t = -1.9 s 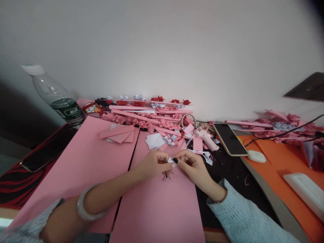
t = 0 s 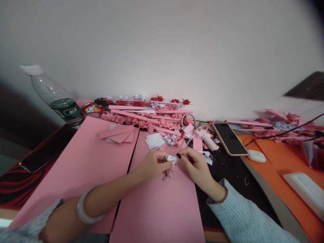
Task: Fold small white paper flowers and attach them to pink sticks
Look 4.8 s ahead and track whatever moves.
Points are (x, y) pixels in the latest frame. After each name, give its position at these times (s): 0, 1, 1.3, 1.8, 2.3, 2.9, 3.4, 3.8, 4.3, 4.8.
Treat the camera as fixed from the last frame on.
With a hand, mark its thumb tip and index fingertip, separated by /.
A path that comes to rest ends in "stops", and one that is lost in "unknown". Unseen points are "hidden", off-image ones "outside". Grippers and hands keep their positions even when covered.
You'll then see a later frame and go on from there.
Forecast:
small white folded paper flower: (172, 159) (171, 159) (170, 160) (171, 156) (171, 157) (172, 160) (174, 162) (174, 162) (173, 160) (174, 170)
left hand: (177, 163)/(172, 168) (169, 162)/(162, 171) (169, 163)/(165, 171) (173, 159)/(174, 163) (172, 160)/(173, 167) (178, 163)/(176, 171) (178, 162)/(176, 170) (179, 159)/(176, 171) (180, 162)/(177, 168) (180, 171)/(177, 178)
right hand: (180, 156)/(177, 157) (180, 158)/(174, 157) (178, 159)/(176, 158) (181, 153)/(177, 155) (181, 154)/(175, 155) (182, 156)/(172, 162) (182, 154)/(175, 163) (184, 155)/(176, 166) (182, 156)/(185, 169) (175, 164)/(180, 172)

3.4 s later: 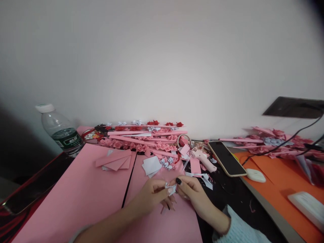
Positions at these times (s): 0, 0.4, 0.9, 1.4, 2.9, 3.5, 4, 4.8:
small white folded paper flower: (171, 189) (171, 189) (170, 187) (172, 198) (171, 187) (170, 184) (168, 182) (171, 193)
left hand: (175, 189)/(174, 199) (175, 186)/(174, 200) (177, 189)/(176, 196) (178, 199)/(176, 209) (174, 188)/(177, 187) (173, 182)/(176, 190) (169, 179)/(170, 188) (177, 194)/(173, 200)
right hand: (178, 179)/(172, 190) (179, 181)/(174, 194) (178, 182)/(183, 196) (172, 191)/(178, 201) (177, 184)/(182, 197) (178, 183)/(170, 181) (177, 192)/(168, 178) (175, 188)/(177, 194)

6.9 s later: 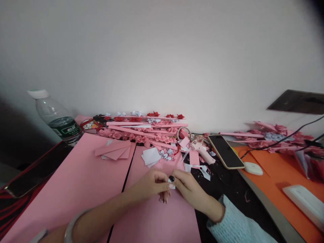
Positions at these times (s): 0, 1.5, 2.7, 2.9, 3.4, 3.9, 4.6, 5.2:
small white folded paper flower: (171, 184) (167, 175) (171, 184) (172, 184) (169, 171) stops
left hand: (174, 185)/(169, 194) (170, 175)/(172, 182) (176, 189)/(173, 194) (172, 185)/(169, 191) (166, 171)/(171, 172) (167, 174)/(171, 173) (166, 175)/(170, 174) (166, 174)/(168, 176)
right hand: (171, 177)/(177, 188) (175, 176)/(166, 175) (173, 179)/(178, 189) (173, 178)/(179, 189) (175, 173)/(174, 172) (173, 172)/(173, 174) (173, 174)/(171, 174) (173, 176)/(170, 174)

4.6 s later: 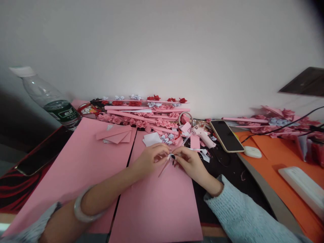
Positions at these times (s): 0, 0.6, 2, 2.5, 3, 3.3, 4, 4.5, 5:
left hand: (168, 157)/(171, 157) (168, 156)/(170, 158) (166, 156)/(167, 155) (169, 159)/(169, 157) (164, 157)/(164, 162) (167, 159)/(164, 162) (164, 163)/(163, 167) (170, 167)/(166, 168) (170, 166)/(168, 167)
right hand: (174, 157)/(173, 156) (174, 158)/(171, 157) (176, 157)/(171, 159) (176, 157)/(171, 158) (176, 158)/(170, 160) (176, 157)/(174, 156) (173, 163)/(173, 169) stops

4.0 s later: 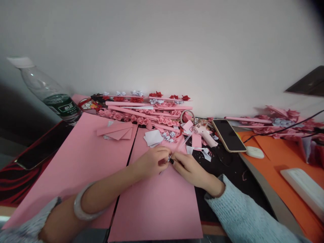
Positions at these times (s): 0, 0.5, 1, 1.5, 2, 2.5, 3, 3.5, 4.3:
left hand: (165, 160)/(164, 165) (171, 165)/(167, 166) (171, 165)/(169, 165) (172, 165)/(169, 166) (169, 163)/(170, 166) (167, 163)/(169, 165) (168, 162)/(170, 164) (167, 160)/(170, 162) (170, 156)/(168, 163)
right hand: (174, 161)/(174, 167) (174, 162)/(176, 168) (176, 162)/(175, 167) (176, 164)/(177, 168) (178, 165)/(179, 168) stops

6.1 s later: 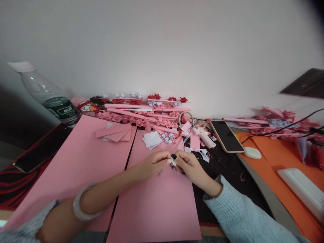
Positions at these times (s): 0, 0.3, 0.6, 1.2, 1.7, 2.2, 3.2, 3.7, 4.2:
right hand: (174, 156)/(178, 167) (172, 159)/(179, 170) (175, 156)/(176, 168) (173, 159)/(173, 159) (173, 158)/(168, 148) (173, 158)/(168, 149) (177, 158)/(171, 157) (174, 159)/(179, 167) (176, 159)/(182, 168)

